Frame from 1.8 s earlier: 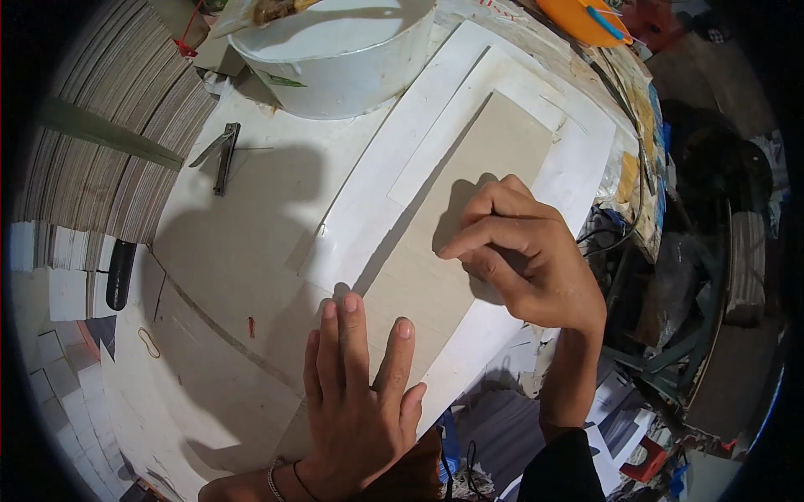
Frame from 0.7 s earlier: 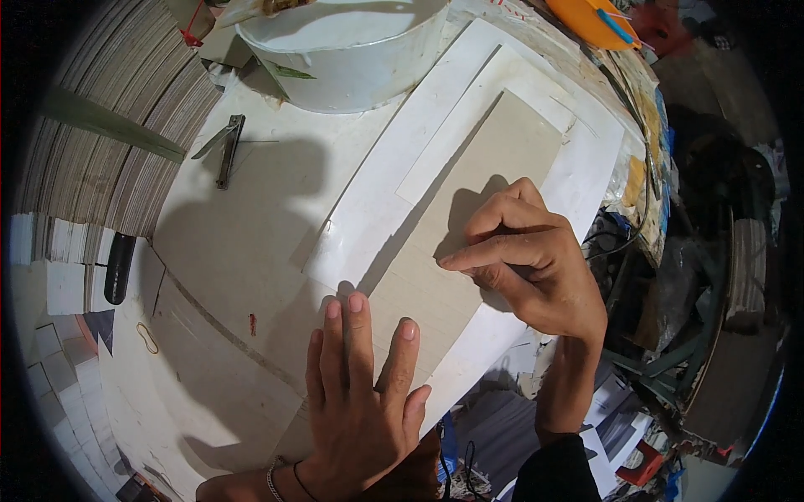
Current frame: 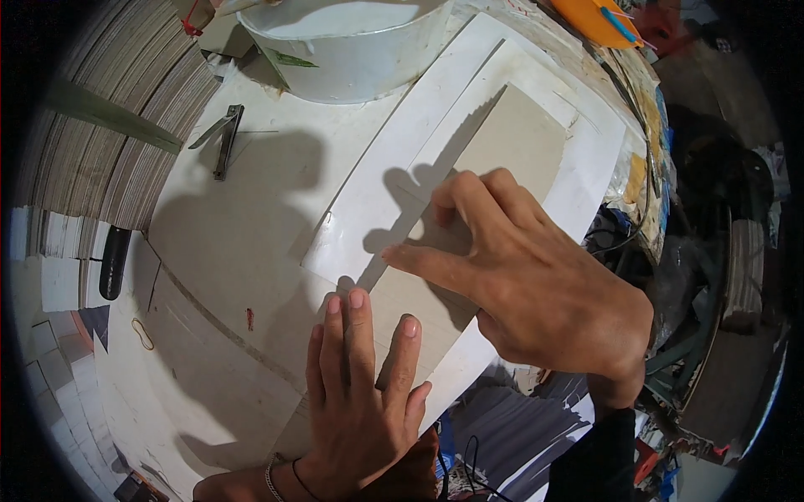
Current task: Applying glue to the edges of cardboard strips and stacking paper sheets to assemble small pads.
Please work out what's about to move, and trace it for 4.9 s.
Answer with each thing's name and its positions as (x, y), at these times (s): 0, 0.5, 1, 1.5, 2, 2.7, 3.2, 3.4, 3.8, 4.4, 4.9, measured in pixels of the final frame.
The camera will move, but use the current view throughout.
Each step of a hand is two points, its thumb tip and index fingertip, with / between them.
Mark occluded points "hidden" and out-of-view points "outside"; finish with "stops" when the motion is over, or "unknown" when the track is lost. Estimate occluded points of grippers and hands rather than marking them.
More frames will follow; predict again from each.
left hand: (408, 391)/(405, 318) (407, 394)/(407, 317) (408, 391)/(406, 318) (421, 385)/(374, 312) (425, 385)/(356, 315) (424, 383)/(366, 307) (423, 380)/(358, 307) (420, 377)/(369, 311) (423, 377)/(340, 314) (428, 375)/(337, 308) (430, 376)/(343, 308)
right hand: (483, 289)/(403, 256) (499, 253)/(425, 221) (499, 261)/(423, 232) (457, 327)/(444, 309) (419, 323)/(444, 302) (418, 312)/(440, 297) (452, 328)/(427, 319) (457, 344)/(425, 333) (437, 354)/(436, 332) (407, 344)/(427, 329) (429, 338)/(425, 326)

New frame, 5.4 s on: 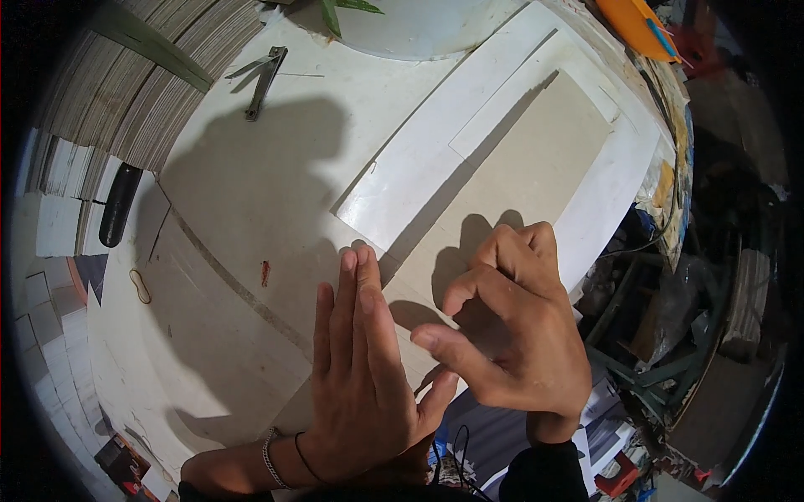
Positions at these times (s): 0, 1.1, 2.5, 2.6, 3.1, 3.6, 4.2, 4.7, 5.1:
left hand: (455, 355)/(375, 269) (285, 482)/(257, 264) (378, 425)/(335, 408) (380, 425)/(336, 409) (385, 428)/(355, 405) (388, 429)/(346, 406) stops
right hand: (429, 341)/(457, 309) (422, 427)/(407, 413) (431, 362)/(359, 330) (424, 362)/(360, 331) (424, 420)/(380, 396) (417, 397)/(393, 384) (415, 403)/(384, 386) stops

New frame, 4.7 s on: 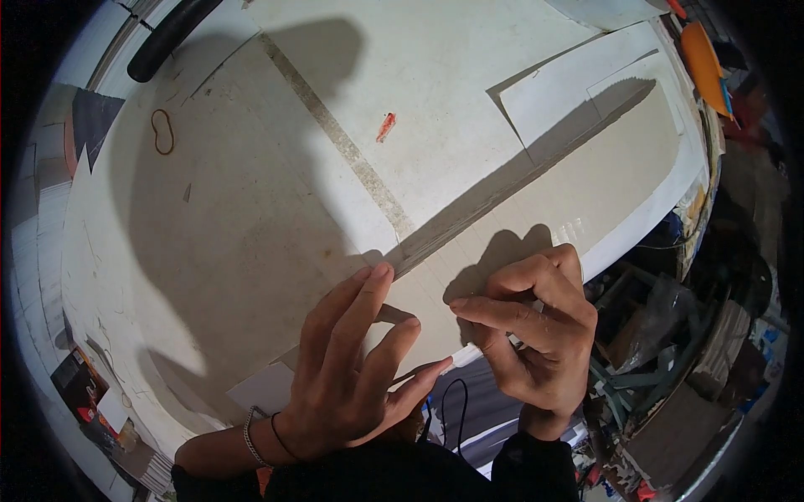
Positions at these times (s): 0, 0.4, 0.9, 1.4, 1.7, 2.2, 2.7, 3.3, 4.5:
right hand: (483, 333)/(463, 304) (483, 335)/(459, 306) (488, 323)/(470, 294) (490, 323)/(470, 293) (489, 328)/(466, 296) (493, 323)/(471, 295) (491, 325)/(472, 296) (498, 318)/(480, 289) (465, 329)/(465, 295)

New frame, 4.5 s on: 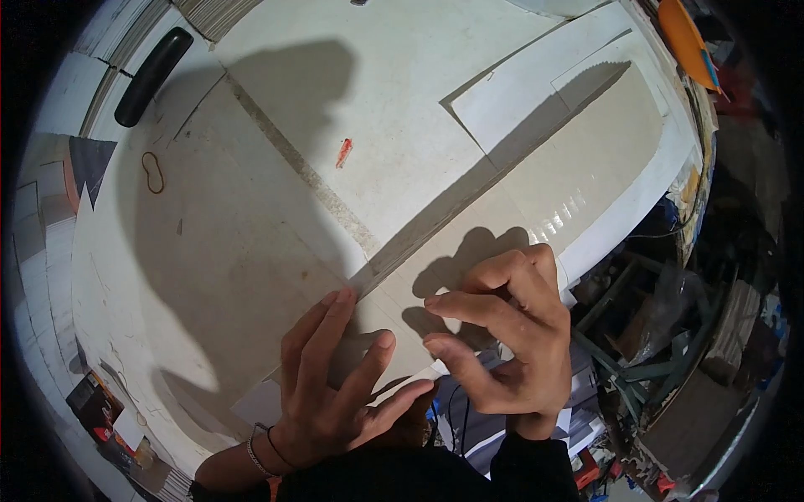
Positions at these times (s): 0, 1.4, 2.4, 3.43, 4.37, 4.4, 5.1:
left hand: (410, 380)/(397, 330) (387, 384)/(385, 332) (499, 145)/(438, 172) (511, 156)/(479, 143) (511, 184)/(522, 164) (512, 183)/(522, 161) (509, 178)/(492, 164)
right hand: (443, 337)/(437, 305) (425, 400)/(418, 374) (443, 364)/(414, 343) unknown

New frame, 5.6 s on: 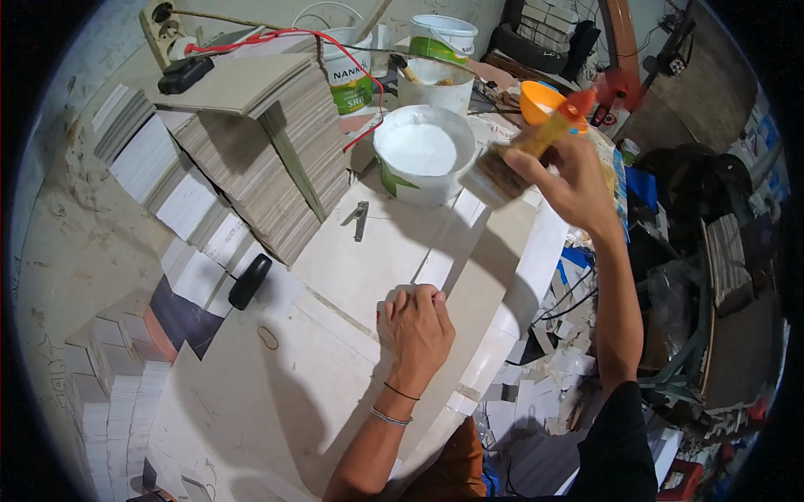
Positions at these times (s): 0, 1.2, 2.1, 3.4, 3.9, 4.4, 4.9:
paintbrush with yellow and red handle: (528, 148) (506, 254) (542, 190) (553, 194) (529, 208) (536, 200) (545, 165)
left hand: (441, 297)/(435, 296) (425, 300)/(416, 282) (420, 307)/(412, 290) (421, 308)/(416, 293) (424, 308)/(420, 291) (420, 308)/(414, 291) (418, 306)/(415, 289)
right hand: (510, 161)/(515, 156) (487, 275)/(492, 263) (531, 193)/(533, 191) (553, 210)/(544, 197) (512, 245)/(502, 228) (534, 223)/(524, 212) (535, 176)/(531, 167)

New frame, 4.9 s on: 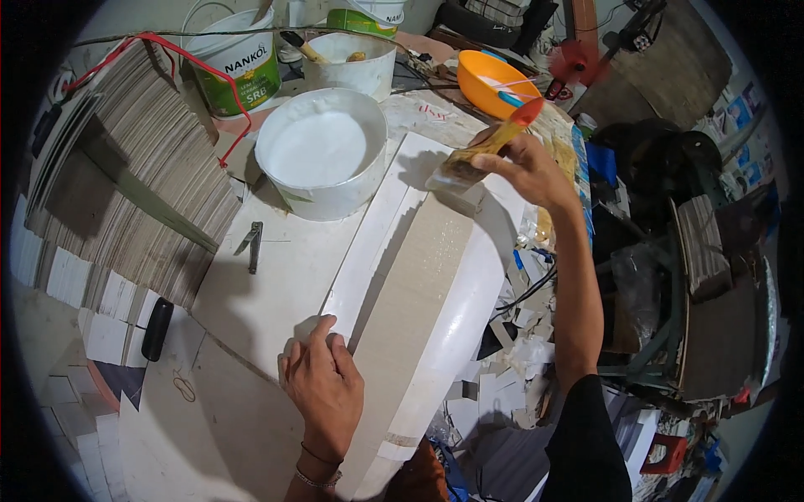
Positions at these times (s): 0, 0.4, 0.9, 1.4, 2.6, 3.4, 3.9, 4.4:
paintbrush with yellow and red handle: (485, 151) (477, 156) (472, 151) (513, 282) (479, 273) (520, 191) (497, 228) (488, 264)
right hand: (471, 166)/(467, 153) (461, 170)/(457, 162) (464, 161)/(458, 151) (489, 271)/(516, 260) (456, 272)/(471, 269) (504, 183)/(515, 189) (489, 219)/(500, 223) (478, 256)/(490, 261)

